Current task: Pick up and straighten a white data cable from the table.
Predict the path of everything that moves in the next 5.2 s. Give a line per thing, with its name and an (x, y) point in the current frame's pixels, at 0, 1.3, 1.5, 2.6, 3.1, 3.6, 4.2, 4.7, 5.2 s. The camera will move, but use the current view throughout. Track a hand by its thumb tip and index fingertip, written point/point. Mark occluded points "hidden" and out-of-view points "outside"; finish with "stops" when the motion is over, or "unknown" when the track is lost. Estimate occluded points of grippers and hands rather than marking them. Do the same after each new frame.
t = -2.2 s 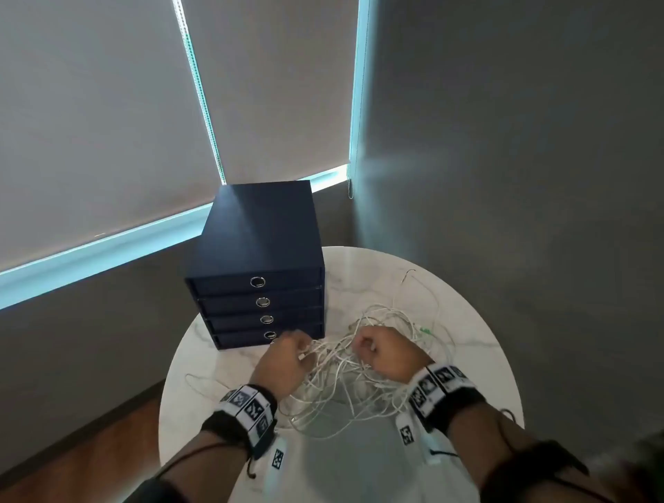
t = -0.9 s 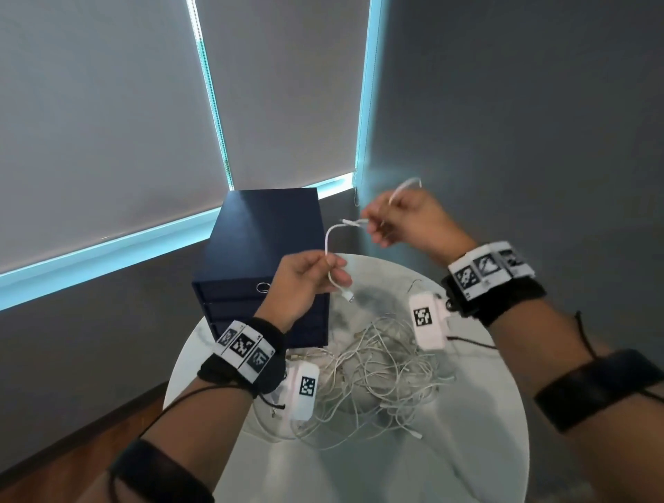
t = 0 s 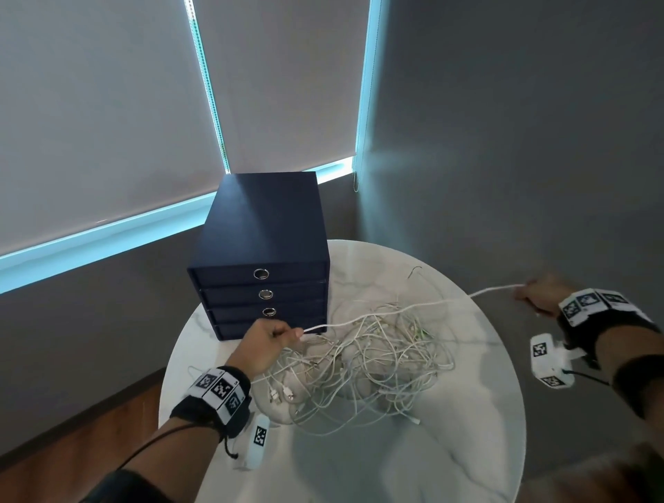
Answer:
white data cable bunch: (410, 307) (339, 339) (360, 341) (295, 377) (285, 381) (314, 363) (322, 344) (318, 327) (338, 345)
white USB cable: hidden hidden hidden (339, 350) (302, 329) (410, 226) hidden hidden hidden
left hand: (302, 330)/(300, 346) (315, 308)/(327, 313) (298, 302)/(309, 307) (293, 358)/(303, 369) (283, 358)/(288, 371) (309, 330)/(316, 341) (316, 321)/(328, 328) (277, 304)/(285, 303) (295, 294)/(307, 302)
right hand: (513, 293)/(524, 308) (357, 344)/(355, 357) (410, 346)/(414, 358) (352, 334)/(353, 344) (310, 329)/(309, 334) (438, 118)/(427, 130) (323, 313)/(319, 320) (351, 339)/(342, 351) (376, 290)/(374, 296)

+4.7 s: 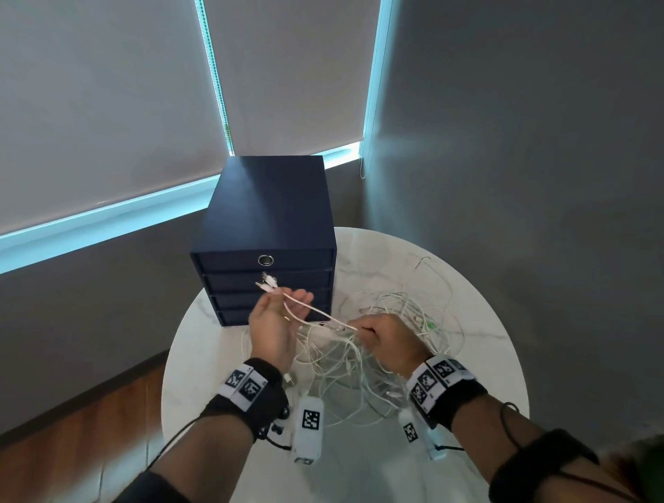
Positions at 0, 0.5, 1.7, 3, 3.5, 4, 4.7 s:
white data cable bunch: (324, 316) (345, 335) (360, 319) (356, 351) (341, 303) (386, 323) (399, 352)
left hand: (282, 291)/(290, 291) (302, 281)/(314, 291) (335, 284)/(346, 296) (328, 279)/(337, 289) (306, 261)/(322, 262) (296, 275)/(312, 280) (297, 315)/(297, 318)
right hand: (358, 329)/(348, 341) (385, 280)/(383, 286) (401, 282)/(395, 247) (472, 302)/(488, 300) (354, 308)/(366, 330) (477, 324)/(484, 340) (523, 326)/(526, 340)

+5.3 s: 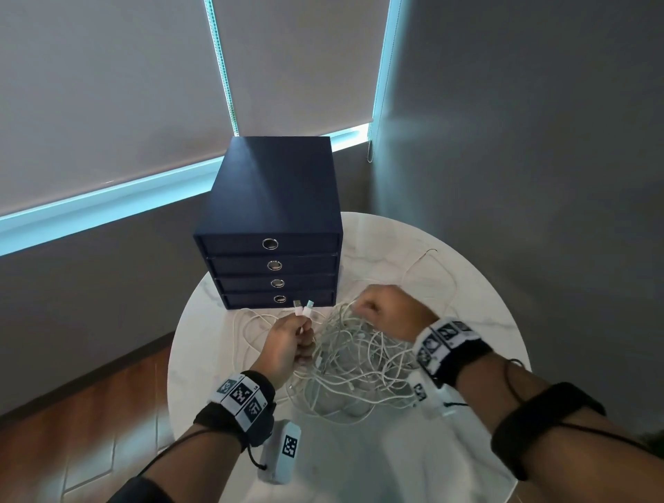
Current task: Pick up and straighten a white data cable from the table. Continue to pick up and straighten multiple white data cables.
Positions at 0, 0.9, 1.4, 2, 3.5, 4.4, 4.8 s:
white data cable bunch: (332, 361) (328, 365) (342, 356) (341, 309) (360, 329) (349, 332) (349, 336)
white cable with green tip: hidden (349, 346) (395, 213) (338, 301) (385, 264) (359, 266) (420, 212)
left hand: (303, 326)/(301, 332) (307, 324)/(306, 330) (321, 302)/(322, 309) (315, 272)/(330, 272) (366, 289)/(360, 297) (349, 303)/(348, 308) (343, 299)/(341, 299)
right hand: (359, 309)/(360, 319) (365, 351)/(359, 354) (411, 215)/(408, 224) (357, 308)/(358, 314) (390, 265)/(391, 257) (365, 257)/(365, 270) (447, 205)/(438, 210)

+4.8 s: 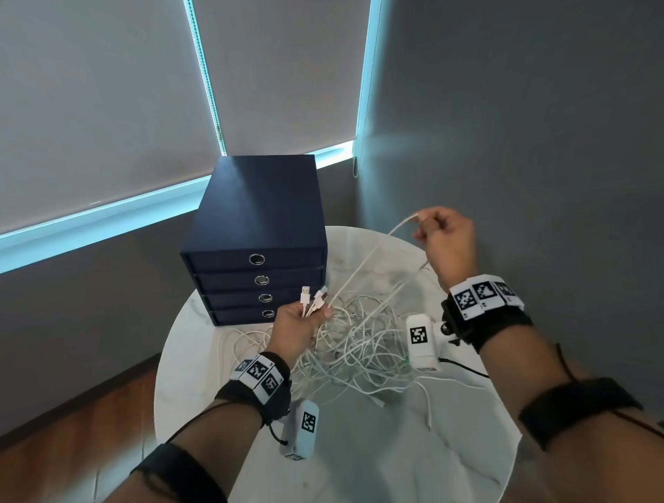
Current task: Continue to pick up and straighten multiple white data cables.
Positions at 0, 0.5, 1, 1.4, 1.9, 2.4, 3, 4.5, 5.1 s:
white data cable bunch: (337, 347) (341, 351) (338, 350) (342, 367) (354, 347) (358, 344) (364, 374) (389, 325) (375, 351)
white cable with green tip: (399, 225) (345, 309) (368, 229) (451, 117) (381, 296) (369, 321) (493, 273) hidden hidden
left hand: (330, 310)/(328, 311) (341, 318)/(338, 319) (342, 313)/(340, 313) (348, 348)/(339, 352) (339, 296)/(351, 308) (363, 310)/(353, 324) (347, 328)/(351, 344) (323, 291)/(330, 302) (327, 297)/(333, 311)
right hand: (424, 218)/(416, 223) (347, 315)/(353, 324) (384, 215)/(375, 226) (474, 127)/(463, 137) (404, 286)/(394, 290) (361, 325)/(357, 326) (486, 276)/(483, 272) (465, 308)/(461, 310) (468, 356)/(448, 348)

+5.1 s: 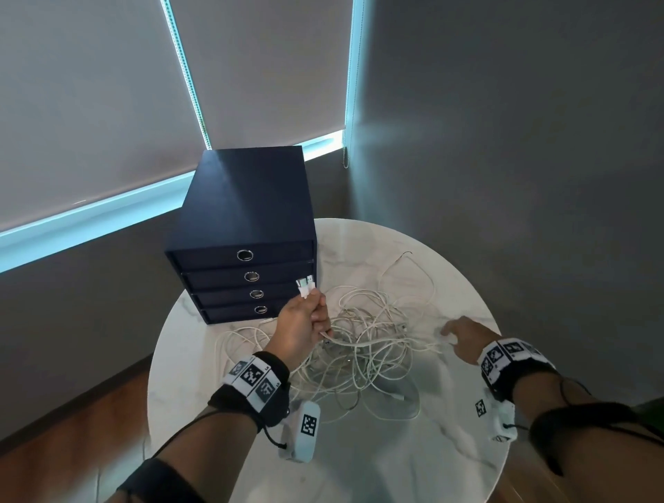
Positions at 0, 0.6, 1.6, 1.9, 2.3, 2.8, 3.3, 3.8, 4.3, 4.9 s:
white data cable bunch: (368, 343) (343, 355) (372, 348) (381, 365) (354, 367) (348, 335) (363, 361) (363, 348) (352, 338) (347, 347)
white USB cable: hidden hidden hidden hidden (366, 295) (336, 295) (414, 182) (391, 254) (369, 298) (404, 294)
left hand: (317, 291)/(323, 305) (337, 317)/(347, 317) (281, 309)/(284, 318) (302, 316)/(304, 332) (314, 317)/(315, 327) (320, 279)/(332, 283) (316, 300)/(326, 306) (316, 289)/(329, 297) (316, 291)/(325, 294) (279, 288)/(295, 290)
right hand: (461, 344)/(441, 337) (320, 297)/(311, 302) (453, 332)/(470, 354) (475, 368)/(490, 365) (379, 305)/(374, 305) (339, 291)/(336, 301) (483, 122)/(467, 124) (415, 224)/(407, 225) (390, 273)/(385, 272) (474, 312)/(466, 306)

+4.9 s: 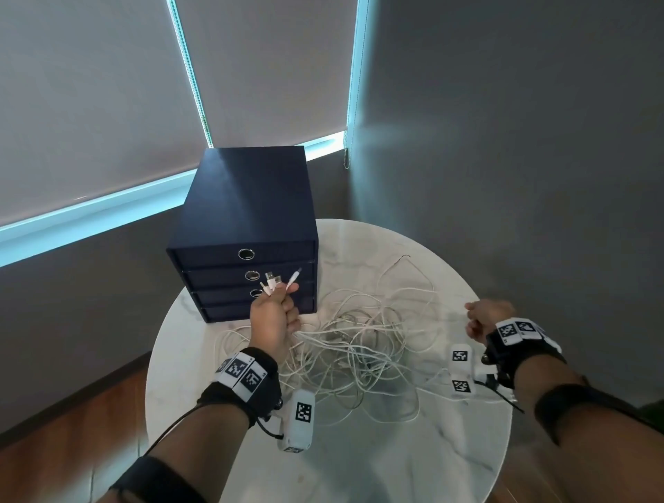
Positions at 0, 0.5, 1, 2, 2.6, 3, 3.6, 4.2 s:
white data cable bunch: (348, 347) (357, 339) (363, 361) (365, 368) (360, 352) (347, 356) (354, 355) (367, 323)
white USB cable: (405, 296) (365, 290) (450, 199) (505, 249) hidden hidden hidden hidden
left hand: (280, 287)/(296, 289) (334, 268)/(342, 278) (329, 288)/(332, 304) (316, 293)/(326, 303) (345, 292)/(353, 306) (336, 304)/(339, 318) (338, 305)/(346, 311) (294, 281)/(286, 294)
right hand: (474, 315)/(466, 308) (384, 288)/(380, 295) (502, 190)/(493, 181) (524, 264)/(532, 260) (345, 277)/(335, 274) (323, 289)/(312, 282) (323, 295)/(325, 267) (430, 318)/(457, 331)

